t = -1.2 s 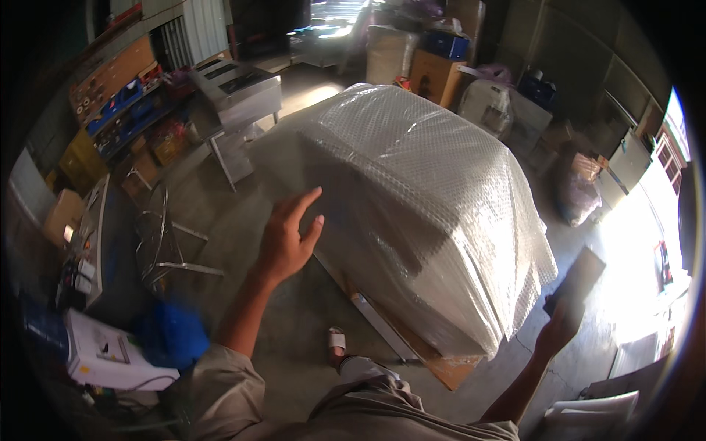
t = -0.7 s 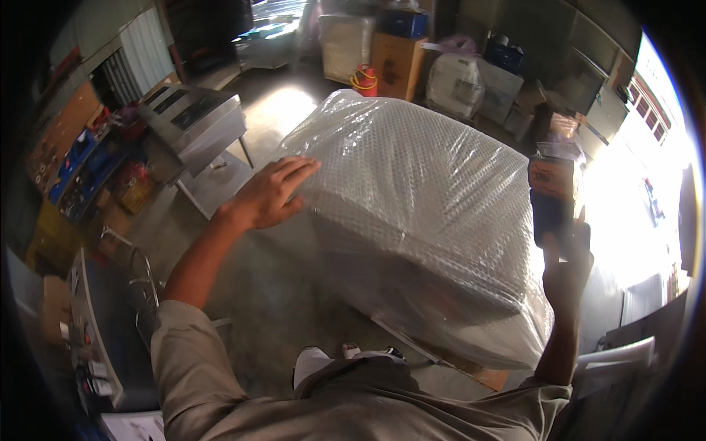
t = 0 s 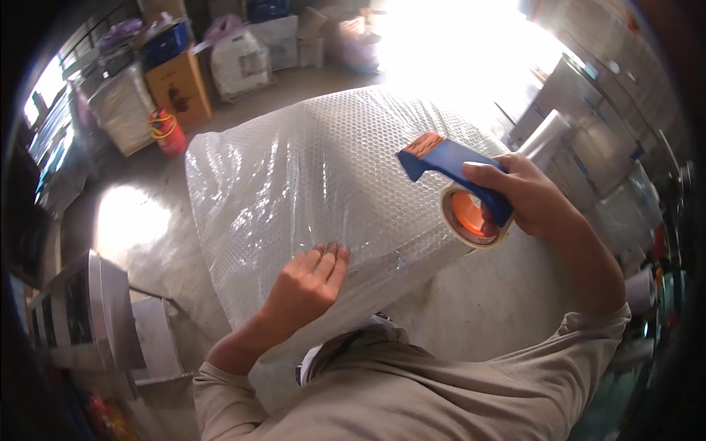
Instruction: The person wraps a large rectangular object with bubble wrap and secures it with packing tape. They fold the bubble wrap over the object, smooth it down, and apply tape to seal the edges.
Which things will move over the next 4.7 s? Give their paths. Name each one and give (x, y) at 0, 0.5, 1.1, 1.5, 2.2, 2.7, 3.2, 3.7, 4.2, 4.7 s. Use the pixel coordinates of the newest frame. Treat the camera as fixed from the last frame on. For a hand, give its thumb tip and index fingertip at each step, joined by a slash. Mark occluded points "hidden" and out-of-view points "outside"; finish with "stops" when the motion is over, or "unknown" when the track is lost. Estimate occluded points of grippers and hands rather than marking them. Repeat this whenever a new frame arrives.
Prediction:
blue and orange packing tape dispenser: (461, 182) (426, 202) (442, 231) (465, 289) (453, 300) (455, 304) (412, 296) (400, 317) (406, 339) (504, 304)
left hand: (329, 272)/(341, 251) (333, 277)/(346, 260) (332, 280)/(346, 263) (324, 273)/(340, 261) (377, 293)/(369, 268) (382, 267)/(371, 274) (379, 270)/(362, 275) (381, 302)/(409, 282) (359, 307)/(382, 275) (520, 279)/(508, 275)
right hand: (468, 169)/(474, 195) (412, 174)/(436, 206) (431, 204)/(447, 239) (469, 284)/(469, 308) (467, 306)/(457, 318) (468, 313)/(459, 324) (416, 308)/(409, 307) (397, 315)/(394, 317) (399, 338)/(411, 331) (505, 319)/(509, 310)

